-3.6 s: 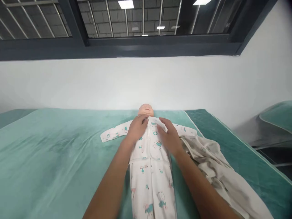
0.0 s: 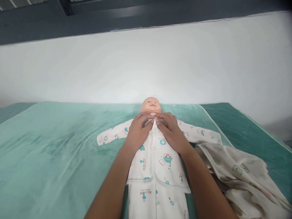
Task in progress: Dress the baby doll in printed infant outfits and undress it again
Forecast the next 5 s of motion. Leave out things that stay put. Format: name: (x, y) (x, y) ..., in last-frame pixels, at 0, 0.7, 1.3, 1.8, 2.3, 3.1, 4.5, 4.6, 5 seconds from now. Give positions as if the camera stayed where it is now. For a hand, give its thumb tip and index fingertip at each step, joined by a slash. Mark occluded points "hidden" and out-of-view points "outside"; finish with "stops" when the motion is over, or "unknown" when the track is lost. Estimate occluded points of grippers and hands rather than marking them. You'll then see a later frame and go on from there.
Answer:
left hand: (151, 121)/(156, 120) (152, 120)/(157, 117) (152, 133)/(153, 134) (152, 133)/(155, 133) (153, 132)/(157, 132) (153, 131)/(157, 131) (154, 136)/(157, 135) (157, 144)/(157, 146) (154, 151)/(152, 153)
right hand: (159, 123)/(154, 119) (162, 120)/(160, 121) (156, 132)/(156, 134) (158, 131)/(157, 131) (157, 131)/(158, 131) (157, 133)/(158, 130) (163, 129)/(165, 129) (163, 129)/(165, 128) (160, 134)/(160, 130)

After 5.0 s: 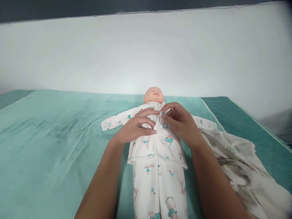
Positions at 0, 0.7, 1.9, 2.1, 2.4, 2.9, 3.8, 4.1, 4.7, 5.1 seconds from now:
white baby shirt with teal print: (156, 134) (156, 135) (157, 136) (157, 137) (185, 135) (181, 139) (182, 145) (183, 142) (127, 136) (128, 138)
left hand: (157, 132)/(155, 134) (157, 134)/(156, 134) (158, 135)/(158, 135) (158, 133)/(156, 133) (133, 109)/(132, 113) (144, 112)/(143, 109) (130, 112)/(129, 109) (133, 112)/(137, 108) (125, 113)/(128, 111) (125, 112)/(127, 111)
right hand: (163, 118)/(163, 115) (160, 136)/(159, 136) (158, 131)/(159, 123) (160, 130)/(160, 123) (189, 118)/(188, 115) (173, 119)/(175, 112) (177, 120)/(170, 110) (178, 115)/(171, 110) (140, 110)/(138, 108) (133, 119)/(131, 117)

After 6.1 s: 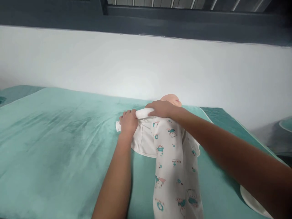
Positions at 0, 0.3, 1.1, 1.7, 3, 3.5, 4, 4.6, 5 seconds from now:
baby doll: (175, 149) (172, 149) (168, 147) (164, 147) (159, 141) (159, 144) (166, 138) stops
white baby shirt with teal print: (145, 137) (144, 140) (190, 137) (193, 138) (192, 133) (193, 137) stops
white baby pants with teal print: (177, 167) (177, 167) (177, 167) (177, 167) (177, 167) (177, 167) (177, 167) (170, 161) (169, 162)
left hand: (135, 117)/(137, 112) (145, 119)/(142, 113) (143, 117)/(145, 111) (186, 122)/(185, 121) (175, 113)/(178, 111) (180, 119)/(181, 116) (159, 109)/(157, 107) (161, 113)/(157, 116) (160, 114)/(156, 116)
right hand: (149, 114)/(147, 112) (147, 116)/(144, 113) (191, 119)/(188, 114) (190, 117)/(187, 117) (196, 118)/(193, 118) (202, 115)/(200, 112) (178, 117)/(173, 111) (163, 116)/(163, 111) (172, 116)/(175, 125)

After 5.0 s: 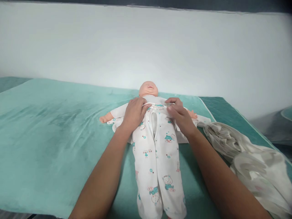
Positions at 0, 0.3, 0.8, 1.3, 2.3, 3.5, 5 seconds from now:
baby doll: (155, 130) (155, 130) (155, 130) (155, 130) (154, 117) stops
white baby pants with teal print: (157, 155) (156, 157) (158, 161) (158, 168) (153, 148) (153, 155) (154, 161)
left hand: (150, 105)/(146, 107) (149, 105)/(146, 107) (143, 116)/(138, 119) (144, 145)/(136, 139) (142, 122)/(138, 119) (138, 141)/(136, 141) (144, 160)/(140, 157)
right hand: (163, 107)/(167, 116) (179, 114)/(180, 125) (168, 133)/(170, 129) (170, 129)/(175, 134) (164, 126)/(165, 118) (170, 138)/(173, 138) (170, 154)/(171, 154)

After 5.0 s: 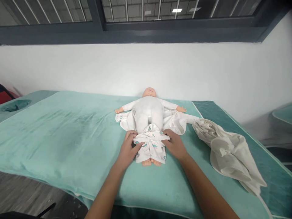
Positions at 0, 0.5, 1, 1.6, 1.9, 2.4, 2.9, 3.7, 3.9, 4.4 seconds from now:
baby doll: (149, 114) (149, 114) (149, 114) (149, 114) (149, 114) (149, 114) (149, 114) (151, 115) (148, 114) (111, 107)
white baby pants with teal print: (151, 146) (149, 146) (154, 151) (157, 179) (158, 200) (144, 148) (132, 146) (134, 154) stops
left hand: (142, 142)/(140, 141) (144, 151)/(140, 136) (150, 171)/(141, 161) (137, 202)/(133, 191) outside/(111, 212) unknown
right hand: (162, 140)/(163, 140) (155, 170)/(160, 144) (160, 169)/(165, 159) outside/(180, 204) outside unknown

